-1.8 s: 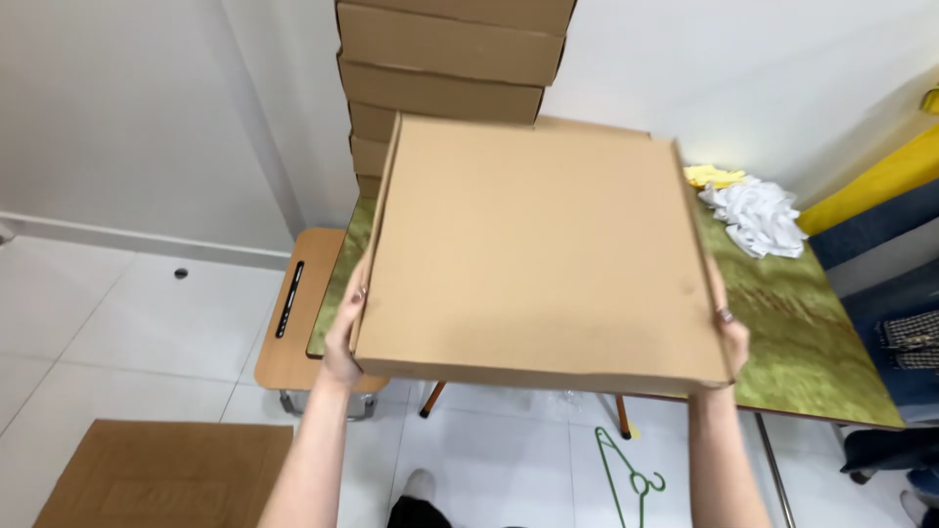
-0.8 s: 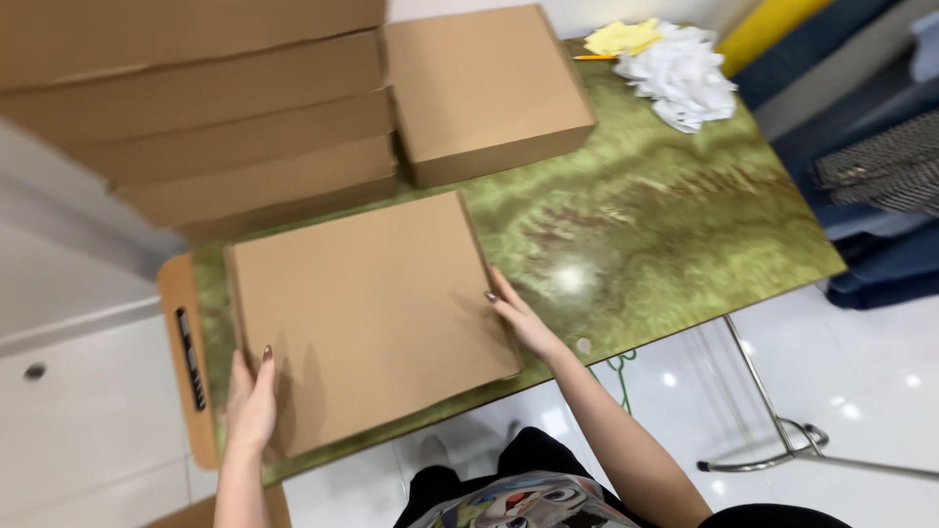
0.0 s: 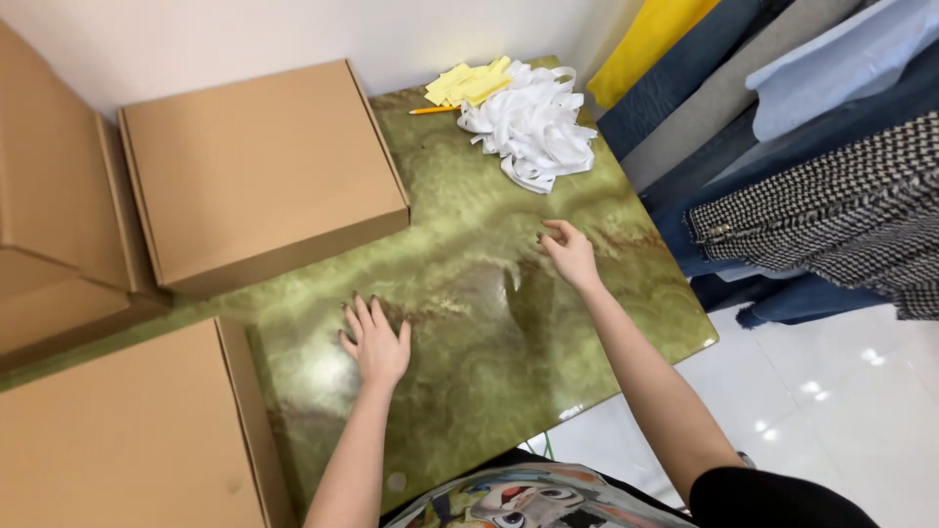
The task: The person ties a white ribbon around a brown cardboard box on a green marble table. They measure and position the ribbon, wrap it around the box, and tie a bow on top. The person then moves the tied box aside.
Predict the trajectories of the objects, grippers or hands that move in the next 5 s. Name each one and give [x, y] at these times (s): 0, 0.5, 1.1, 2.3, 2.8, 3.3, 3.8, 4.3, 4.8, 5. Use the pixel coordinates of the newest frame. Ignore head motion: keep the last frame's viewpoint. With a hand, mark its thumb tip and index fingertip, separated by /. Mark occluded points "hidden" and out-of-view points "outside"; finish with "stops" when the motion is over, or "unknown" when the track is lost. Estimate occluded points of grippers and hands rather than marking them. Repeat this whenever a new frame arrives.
long white ribbon: hidden [527, 174] [527, 184] [457, 295] [444, 307] [434, 317] [428, 316] [372, 342] [354, 358] [365, 345]
left hand: [407, 323]/[375, 302] [406, 313]/[376, 286] [403, 310]/[374, 285] [418, 313]/[420, 320] [424, 324]/[439, 337] [406, 341]/[412, 340] [319, 338]/[331, 339] [208, 356]/[229, 354] [281, 347]/[287, 335] [397, 345]/[404, 338]
right hand: [541, 241]/[542, 224] [524, 200]/[529, 187] [514, 210]/[520, 209] [436, 343]/[428, 347] [420, 323]/[418, 328] [425, 310]/[425, 316] [474, 273]/[474, 282] [510, 247]/[514, 254] [517, 243]/[516, 217] [415, 341]/[390, 274]

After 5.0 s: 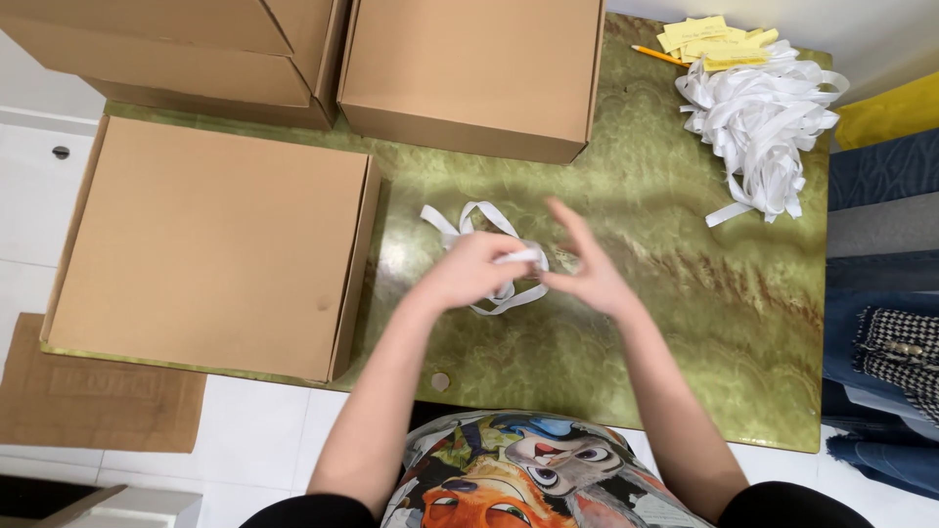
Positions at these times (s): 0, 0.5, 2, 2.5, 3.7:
long white ribbon: [496, 252] [521, 248] [540, 248] [547, 258] [537, 230]
left hand: [526, 270]/[534, 267] [449, 252]/[447, 267] [428, 214]/[423, 224] [526, 257]/[511, 276] [446, 213]/[443, 231]
right hand: [535, 275]/[550, 199] [636, 229]/[650, 257] [612, 246]/[618, 260] [575, 258]/[578, 270] [638, 248]/[636, 261]

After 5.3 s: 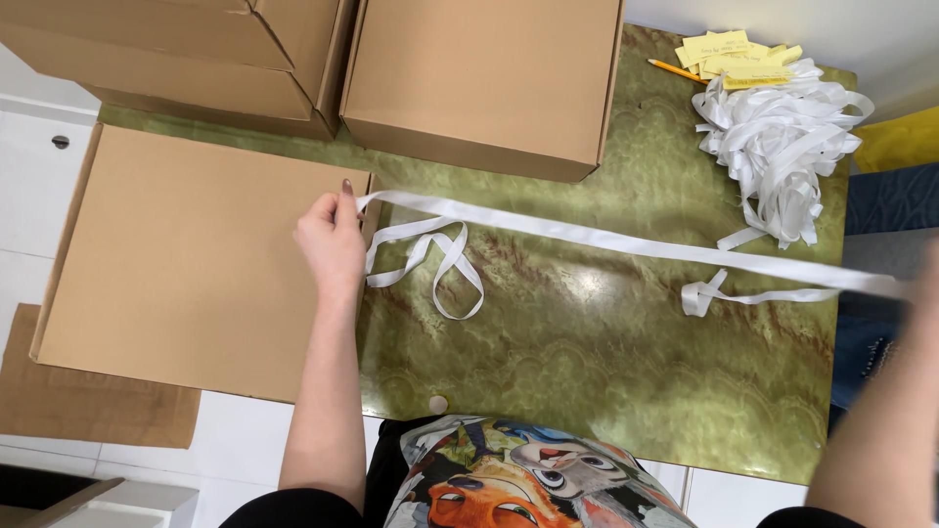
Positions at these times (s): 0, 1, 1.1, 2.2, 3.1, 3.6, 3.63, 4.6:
long white ribbon: [565, 232] [568, 254] [569, 253] [570, 255] [553, 252] [548, 251] [548, 252] [547, 263]
left hand: [345, 187]/[360, 218] [425, 235]/[421, 253] [434, 247]/[430, 269] [433, 239]/[434, 233] [282, 166]/[250, 156] [447, 262]/[441, 251] [444, 259]/[441, 250] [480, 294]/[470, 259]

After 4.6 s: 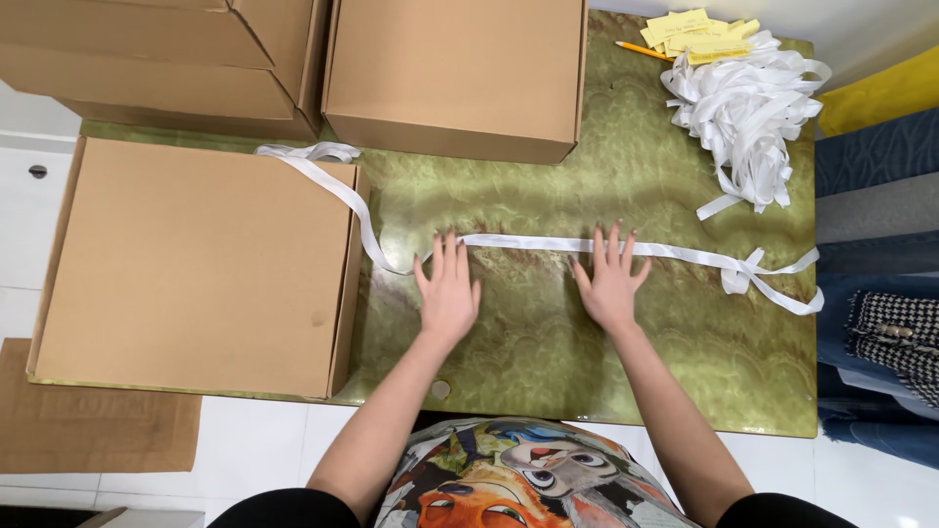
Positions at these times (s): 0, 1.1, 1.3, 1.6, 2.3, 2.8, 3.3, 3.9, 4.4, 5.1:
brown cardboard box: [201, 267] [201, 267] [201, 267] [201, 267] [101, 337] outside [43, 384] [496, 292] [526, 272] [509, 263]
long white ribbon: [536, 243] [500, 243] [488, 249] [488, 249] [488, 249] [488, 249] [488, 249] [488, 249] [488, 249] [284, 280]
left hand: [473, 277]/[461, 244] [410, 283]/[413, 260] [193, 278]/[181, 267] [56, 296]/outside outside outside outside [350, 345]/[343, 312] [421, 321]/[399, 296] [345, 289]/[334, 283]
right hand: [572, 262]/[595, 229] [500, 276]/[512, 237] [439, 306]/[443, 270] [344, 342]/[367, 310] [251, 367]/[296, 339] [136, 419]/[172, 378] [282, 408]/[301, 369] [634, 359]/[641, 332] [645, 318]/[651, 297] [608, 258]/[625, 238]

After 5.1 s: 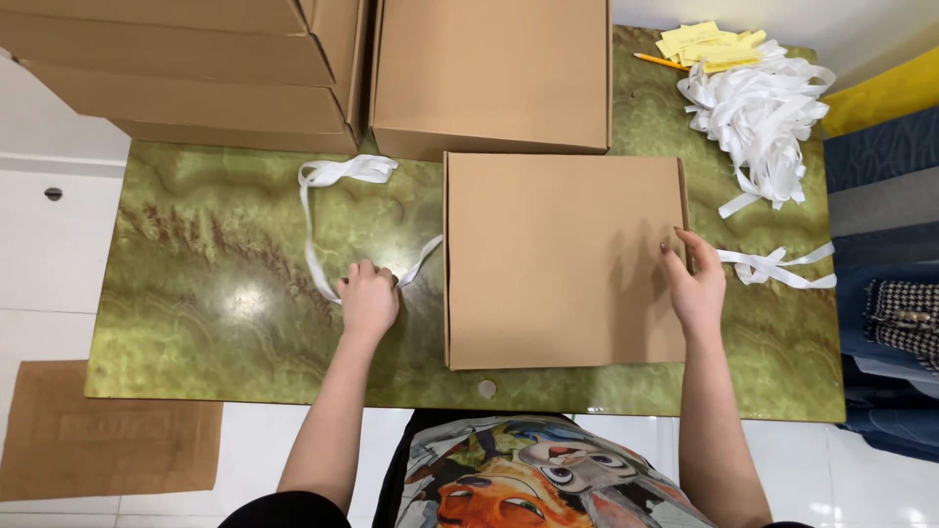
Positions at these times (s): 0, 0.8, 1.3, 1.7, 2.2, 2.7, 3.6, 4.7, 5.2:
long white ribbon: [330, 286] [414, 286] [536, 263] [602, 261] [642, 243] [652, 200] [612, 233] [634, 230] [614, 239]
left hand: [395, 292]/[385, 286] [430, 266]/[438, 262] [492, 241]/[520, 218] [499, 221]/[503, 209] [542, 236]/[530, 267] [556, 232]/[530, 248] [568, 248]/[563, 255] [572, 243]/[572, 231] [597, 259]/[598, 223]
right hand: [662, 251]/[676, 231] [422, 285]/[420, 258] [573, 210]/[563, 229] [776, 203]/[739, 251] outside/[874, 230] [899, 119]/[906, 108] [689, 257]/[696, 261] outside [796, 52]/[801, 25]

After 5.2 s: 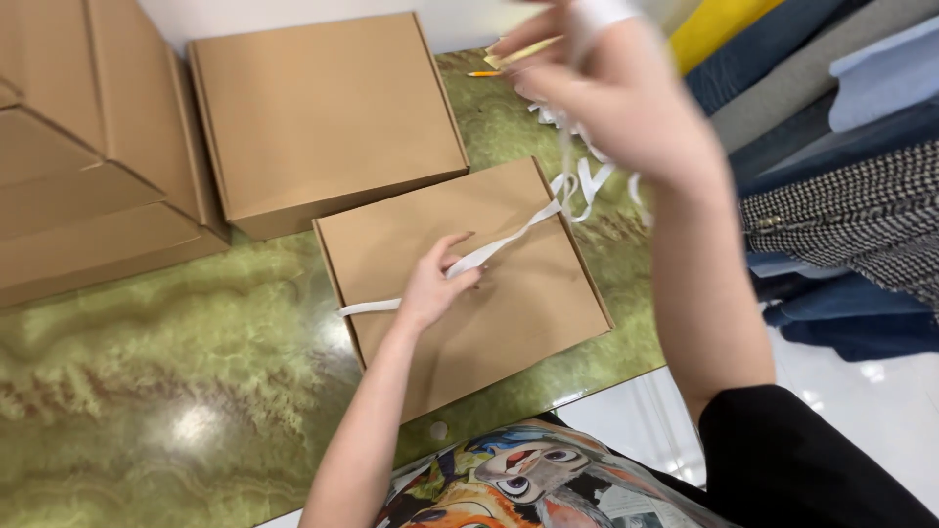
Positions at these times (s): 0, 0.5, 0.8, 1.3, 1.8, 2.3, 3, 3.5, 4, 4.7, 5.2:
brown cardboard box: [462, 279] [462, 279] [462, 279] [462, 279] [462, 279] [464, 289] [542, 323] [533, 326] stops
long white ribbon: [496, 246] [470, 254] [462, 266] [464, 261] [472, 252] [475, 259] [519, 309] [503, 321] [487, 302] [517, 301] [518, 304]
left hand: [481, 272]/[474, 238] [456, 260]/[453, 250] [443, 256]/[447, 253] [422, 257]/[434, 263] [377, 203]/[393, 219] [388, 202]/[371, 218] [457, 343]/[447, 368] [393, 333]/[411, 335] [312, 317]/[339, 310] [258, 341]/[188, 371] [486, 326]/[471, 317]
right hand: [515, 73]/[511, 50] [370, 327]/[343, 284] [524, 225]/[506, 206] [532, 225]/[534, 222] [630, 302]/[632, 323] [562, 360]/[557, 384] [632, 277]/[628, 292] [626, 264]/[625, 273] [688, 262]/[711, 284] [703, 265]/[713, 253] [546, 286]/[547, 275]

